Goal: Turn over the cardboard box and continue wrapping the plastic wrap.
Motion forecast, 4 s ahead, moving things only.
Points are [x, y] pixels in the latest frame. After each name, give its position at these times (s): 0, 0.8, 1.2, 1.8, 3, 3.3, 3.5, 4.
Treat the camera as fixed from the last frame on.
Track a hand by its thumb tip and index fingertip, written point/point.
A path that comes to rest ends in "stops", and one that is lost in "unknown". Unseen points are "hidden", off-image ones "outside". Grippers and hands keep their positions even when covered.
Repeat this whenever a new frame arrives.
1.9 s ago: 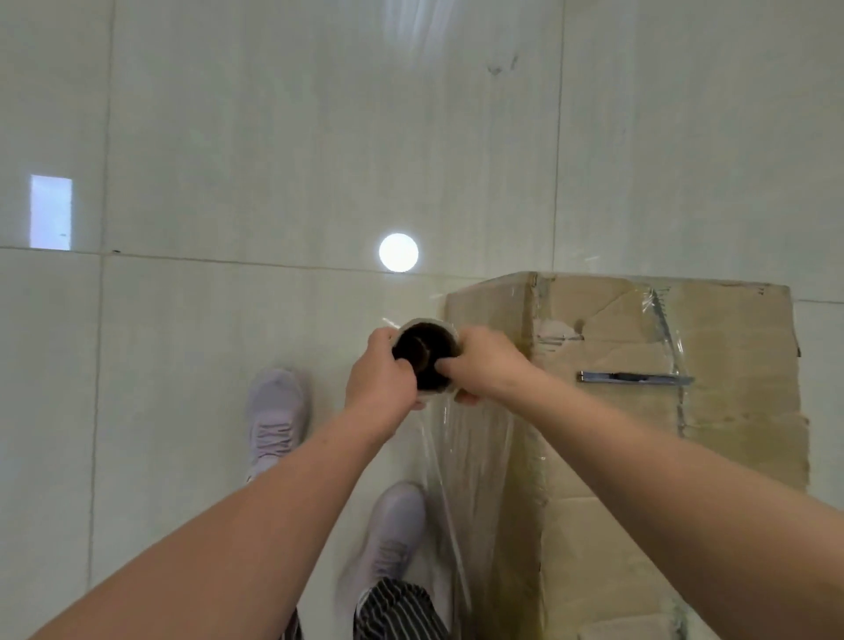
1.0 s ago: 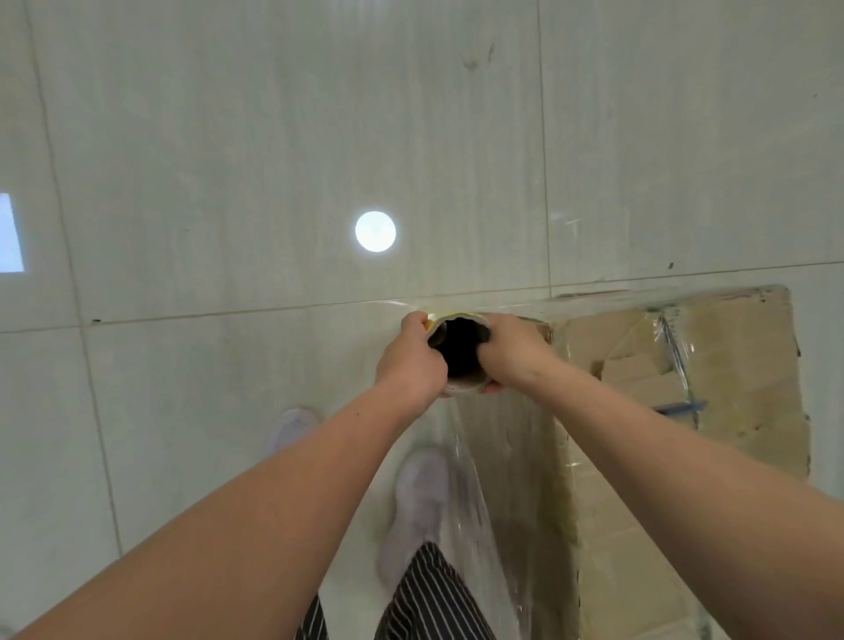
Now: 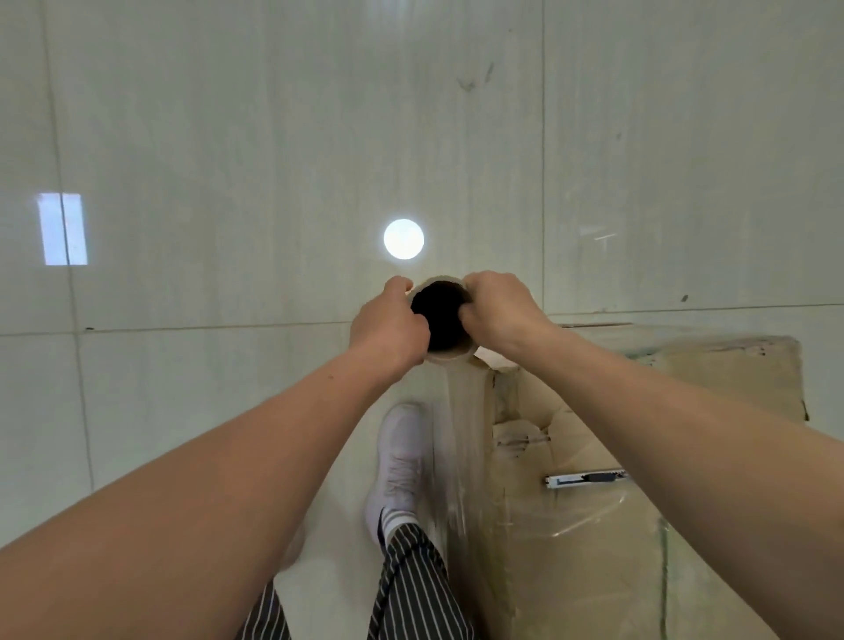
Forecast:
yellow roll of plastic wrap: [442, 317] [462, 280] [485, 277] [518, 258] [580, 218] [621, 196] [674, 216] [685, 246]
left hand: [408, 315]/[411, 281] [432, 291]/[441, 265] [460, 261]/[461, 236] [486, 242]/[495, 223] [561, 191]/[574, 172] [605, 169]/[622, 151] [657, 191]/[671, 173] [678, 212]/[693, 199]
right hand: [473, 306]/[463, 311] [492, 288]/[484, 291] [506, 243]/[501, 250] [535, 281]/[553, 250] [586, 246]/[608, 243] [661, 201]/[668, 181] [709, 216]/[714, 197] [683, 267]/[708, 268]

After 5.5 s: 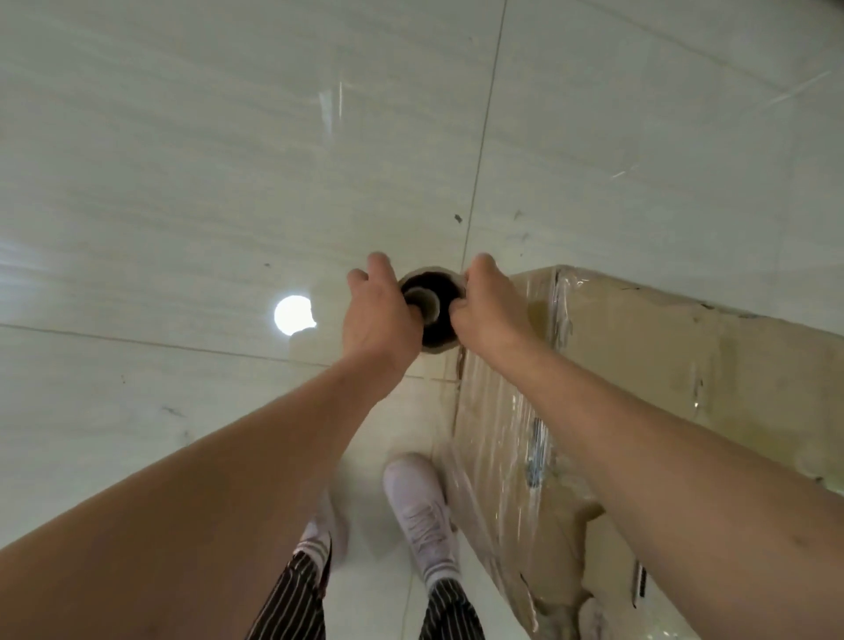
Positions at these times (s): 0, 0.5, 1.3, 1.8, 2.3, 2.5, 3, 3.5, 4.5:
yellow roll of plastic wrap: [430, 309] [458, 298] [459, 250] [502, 202] [502, 210] [538, 205] [546, 193] [592, 223] [565, 222]
left hand: [397, 301]/[391, 278] [416, 283]/[415, 257] [431, 225]/[431, 205] [482, 186]/[486, 157] [497, 167]/[505, 152] [530, 169]/[543, 153] [543, 157]/[553, 141] [624, 184]/[599, 178] [595, 310]/[583, 261]
right hand: [465, 291]/[466, 273] [464, 303]/[477, 294] [479, 252]/[498, 242] [548, 182]/[549, 166] [540, 206]/[543, 198] [588, 181]/[584, 160] [580, 199]/[589, 184] [625, 220]/[638, 211] [730, 336]/[738, 337]

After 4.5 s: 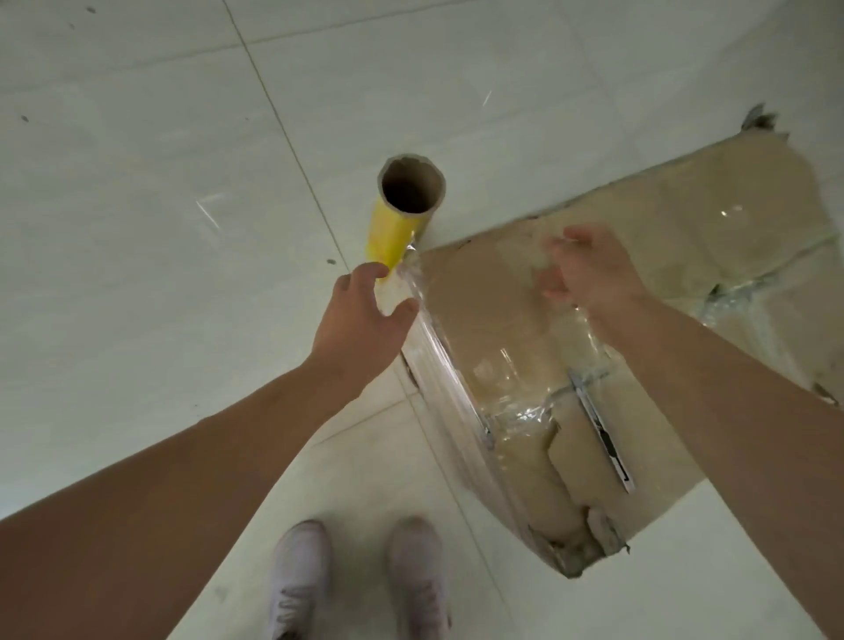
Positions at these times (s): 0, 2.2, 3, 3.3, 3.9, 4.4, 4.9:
left hand: [414, 291]/[388, 257] [465, 528]/[495, 530] [379, 379]/[411, 356] [436, 402]/[420, 374] [408, 342]/[408, 339] [384, 305]/[385, 305] [389, 309]/[382, 312]
right hand: [539, 235]/[558, 227] [599, 496]/[601, 468] [435, 543]/[441, 533] [457, 508]/[445, 471] [443, 429]/[434, 404] [414, 368]/[401, 336] [405, 378]/[401, 356]

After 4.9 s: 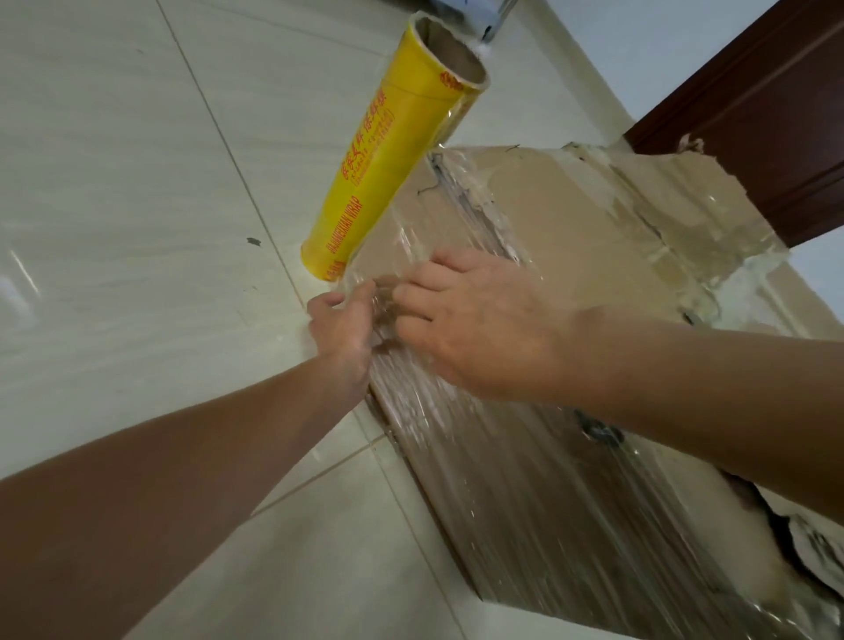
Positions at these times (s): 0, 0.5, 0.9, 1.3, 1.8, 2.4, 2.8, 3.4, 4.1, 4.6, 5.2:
yellow roll of plastic wrap: [382, 152] [382, 152] [382, 152] [382, 152] [382, 152] [382, 152] [382, 152] [382, 152] [380, 152] [465, 163] [469, 179]
left hand: [371, 275]/[348, 292] [384, 287]/[377, 290] [380, 277]/[369, 284] [392, 259]/[387, 263] [400, 262]/[407, 259] unknown
right hand: [425, 356]/[411, 325] [465, 358]/[439, 335] [464, 361]/[434, 323] [450, 315]/[419, 283] [422, 296]/[393, 257] unknown

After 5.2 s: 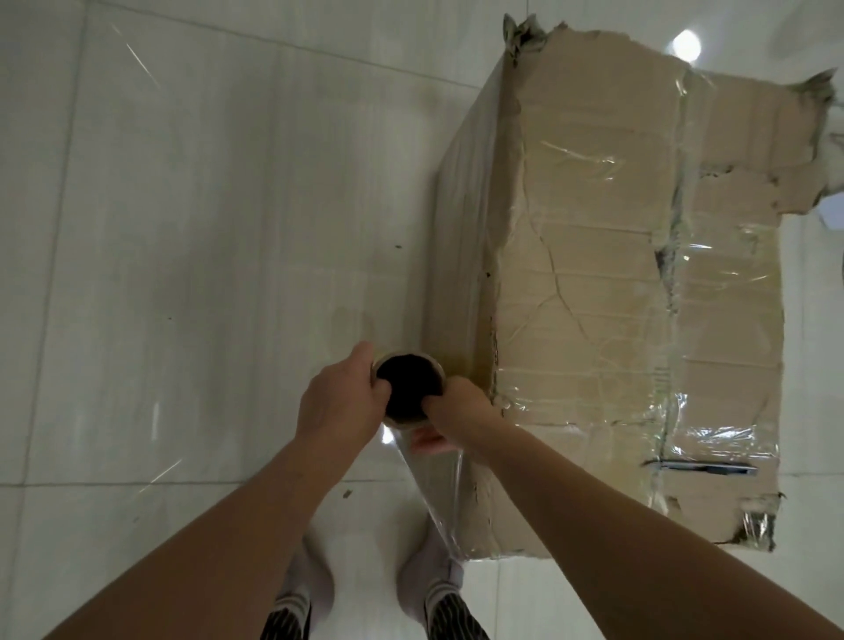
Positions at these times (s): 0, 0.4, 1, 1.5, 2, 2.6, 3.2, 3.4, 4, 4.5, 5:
yellow roll of plastic wrap: [406, 388] [419, 329] [395, 317] [411, 255] [414, 224] [419, 207] [422, 143] [414, 130] [415, 86] [429, 103] [447, 33]
left hand: [376, 373]/[365, 373] [389, 315]/[377, 299] [359, 288]/[351, 276] [375, 222]/[366, 208] [396, 177]/[385, 162] [399, 144]/[391, 127] [405, 76]/[403, 53] [388, 65]/[385, 46] [396, 21]/outside [398, 13]/outside outside
right hand: [426, 408]/[420, 413] [419, 297]/[414, 284] [416, 304]/[412, 303] [428, 226]/[430, 225] [440, 173]/[436, 178] [441, 177]/[448, 184] [440, 63]/[436, 50] [439, 60]/[444, 40] [447, 20]/outside [431, 67]/[430, 70] outside

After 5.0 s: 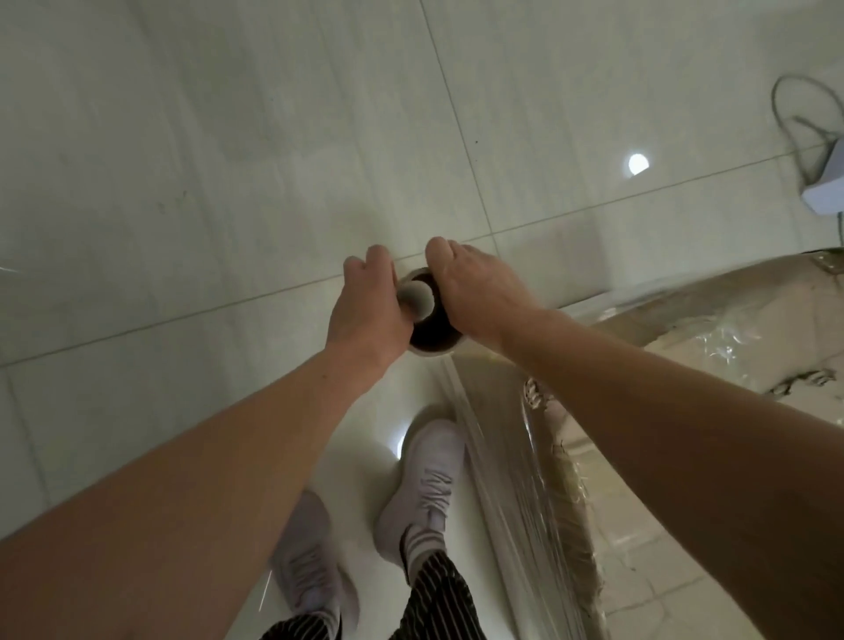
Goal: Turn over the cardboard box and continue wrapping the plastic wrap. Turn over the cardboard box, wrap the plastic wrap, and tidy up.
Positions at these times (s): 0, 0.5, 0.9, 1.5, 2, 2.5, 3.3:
yellow roll of plastic wrap: [427, 310] [441, 290] [488, 234] [524, 201] [594, 217] [616, 231] [611, 230]
left hand: [398, 300]/[390, 278] [408, 277]/[404, 258] [453, 220]/[456, 198] [490, 194]/[487, 171] [561, 207]/[563, 191] [609, 207]/[589, 202] [594, 226]/[612, 199]
right hand: [436, 276]/[434, 265] [468, 287]/[471, 277] [506, 216]/[507, 199] [556, 193]/[554, 190] [623, 209]/[623, 208] [643, 226]/[641, 225] [640, 243]/[653, 250]

